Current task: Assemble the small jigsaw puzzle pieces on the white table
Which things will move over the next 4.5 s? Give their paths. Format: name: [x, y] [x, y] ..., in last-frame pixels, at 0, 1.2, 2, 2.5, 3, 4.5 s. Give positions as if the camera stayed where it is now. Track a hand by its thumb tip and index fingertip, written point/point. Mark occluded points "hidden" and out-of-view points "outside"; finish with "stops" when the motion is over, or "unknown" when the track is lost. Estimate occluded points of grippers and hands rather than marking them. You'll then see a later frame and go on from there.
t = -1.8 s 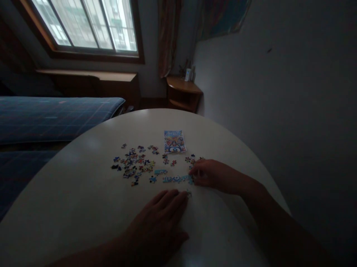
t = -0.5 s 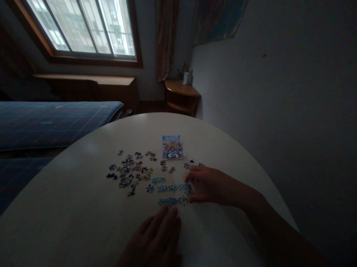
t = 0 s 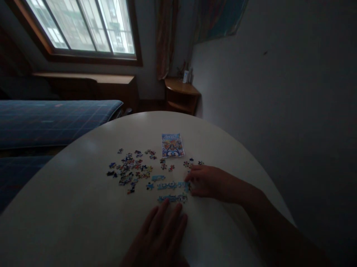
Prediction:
long light-blue puzzle strip: [171, 186] [171, 186] [177, 187] [178, 187] [177, 186] [176, 184]
shorter blue puzzle strip: [172, 199] [176, 200] [182, 200] [182, 201] [181, 201] [178, 196]
left hand: [182, 251]/[185, 219] [186, 257]/[189, 211] [174, 203]/[179, 199] [174, 203]/[179, 201] [174, 202]/[178, 200] [167, 195]/[173, 193]
right hand: [193, 193]/[185, 187] [192, 203]/[185, 191] [192, 203]/[185, 188] [192, 205]/[186, 192] [190, 205]/[186, 196] [189, 201]/[186, 193]

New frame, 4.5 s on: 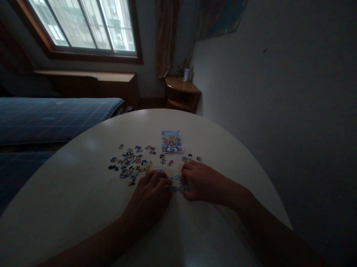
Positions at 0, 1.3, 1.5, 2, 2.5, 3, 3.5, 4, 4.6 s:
long light-blue puzzle strip: [175, 178] [167, 180] [167, 180] [167, 180] [171, 181] stops
left hand: [165, 188]/[171, 186] [184, 235]/[188, 195] [186, 239]/[189, 193] [186, 232]/[188, 194] [159, 191]/[168, 178] [161, 191]/[170, 181] [162, 190]/[170, 181] [160, 180]/[166, 177] [166, 189]/[170, 188]
right hand: [187, 193]/[184, 186] [183, 178]/[177, 179] [183, 178]/[177, 180] [184, 178]/[178, 180] [184, 197]/[178, 180] [182, 192]/[173, 179] [181, 189]/[172, 178] [181, 181]/[175, 177] [185, 181]/[180, 180]

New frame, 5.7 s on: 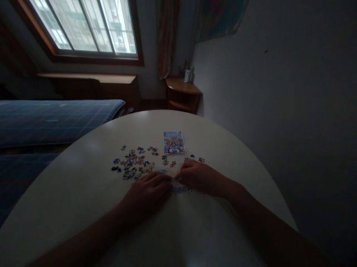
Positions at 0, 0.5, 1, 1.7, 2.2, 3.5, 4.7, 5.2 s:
left hand: [169, 190]/[173, 188] [166, 192]/[168, 189] [166, 191]/[165, 191] [166, 191]/[166, 190] [166, 191]/[166, 190] [155, 178]/[160, 174] [125, 156]/[129, 155] [123, 152]/[128, 150]
right hand: [182, 181]/[174, 181] [200, 172]/[199, 171] [202, 174]/[202, 174] [202, 174]/[199, 172] [202, 175]/[199, 173] [205, 163]/[201, 160] [193, 164]/[187, 161] [193, 164]/[188, 161]

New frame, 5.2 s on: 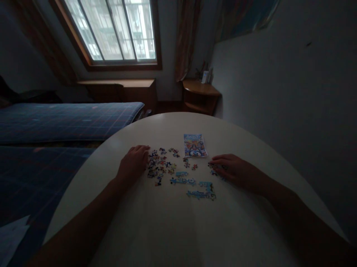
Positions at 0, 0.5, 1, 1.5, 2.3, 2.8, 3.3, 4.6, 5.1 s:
multicolored puzzle piece: hidden [144, 167] [144, 167] [150, 172] [151, 173] [150, 173] hidden [142, 180] [142, 180]
left hand: [147, 152]/[151, 150] [146, 155]/[147, 156] [147, 158]/[148, 160] [153, 170]/[152, 169] [154, 174]/[155, 174] [152, 174]/[155, 171] [142, 162]/[143, 165] [139, 161]/[139, 161] [137, 159]/[138, 160]

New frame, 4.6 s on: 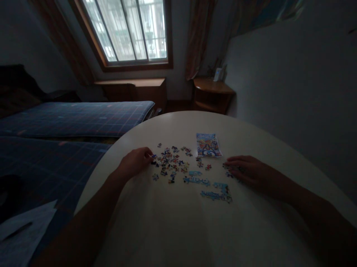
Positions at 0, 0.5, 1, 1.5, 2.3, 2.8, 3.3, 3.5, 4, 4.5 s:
left hand: [151, 158]/[151, 158] [149, 156]/[150, 157] [153, 156]/[154, 156] [161, 154]/[162, 155] [164, 157]/[167, 155] [164, 155]/[169, 152] [163, 153]/[164, 154] [162, 153]/[163, 154] [156, 152]/[157, 152] [157, 153]/[158, 153]
right hand: [231, 172]/[224, 166] [231, 172]/[224, 166] [231, 173]/[224, 166] [230, 172]/[224, 166] [231, 172]/[224, 166] [231, 172]/[224, 166] [231, 168]/[225, 163] [217, 163]/[213, 163] [166, 155]/[165, 153] [168, 157]/[167, 155]

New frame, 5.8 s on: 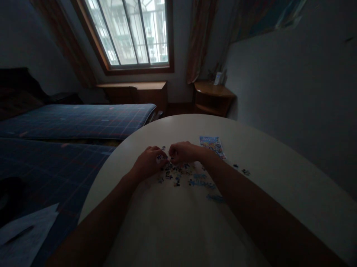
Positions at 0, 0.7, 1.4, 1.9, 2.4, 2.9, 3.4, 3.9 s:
dark puzzle piece: [170, 159] [171, 158] [181, 157] [218, 184] [218, 184] [212, 186] stops
left hand: [167, 160]/[166, 158] [168, 162]/[170, 162] [169, 162]/[169, 163] [170, 160]/[171, 163] [169, 160]/[173, 162] [207, 188]/[204, 184] [209, 190]/[205, 183] [210, 191]/[204, 184]
right hand: [174, 162]/[171, 156] [174, 158]/[169, 159] [184, 158]/[181, 157] [222, 184]/[217, 182] [223, 183]/[217, 181] [214, 184]/[211, 180] [213, 187]/[213, 184] [211, 189]/[211, 185]

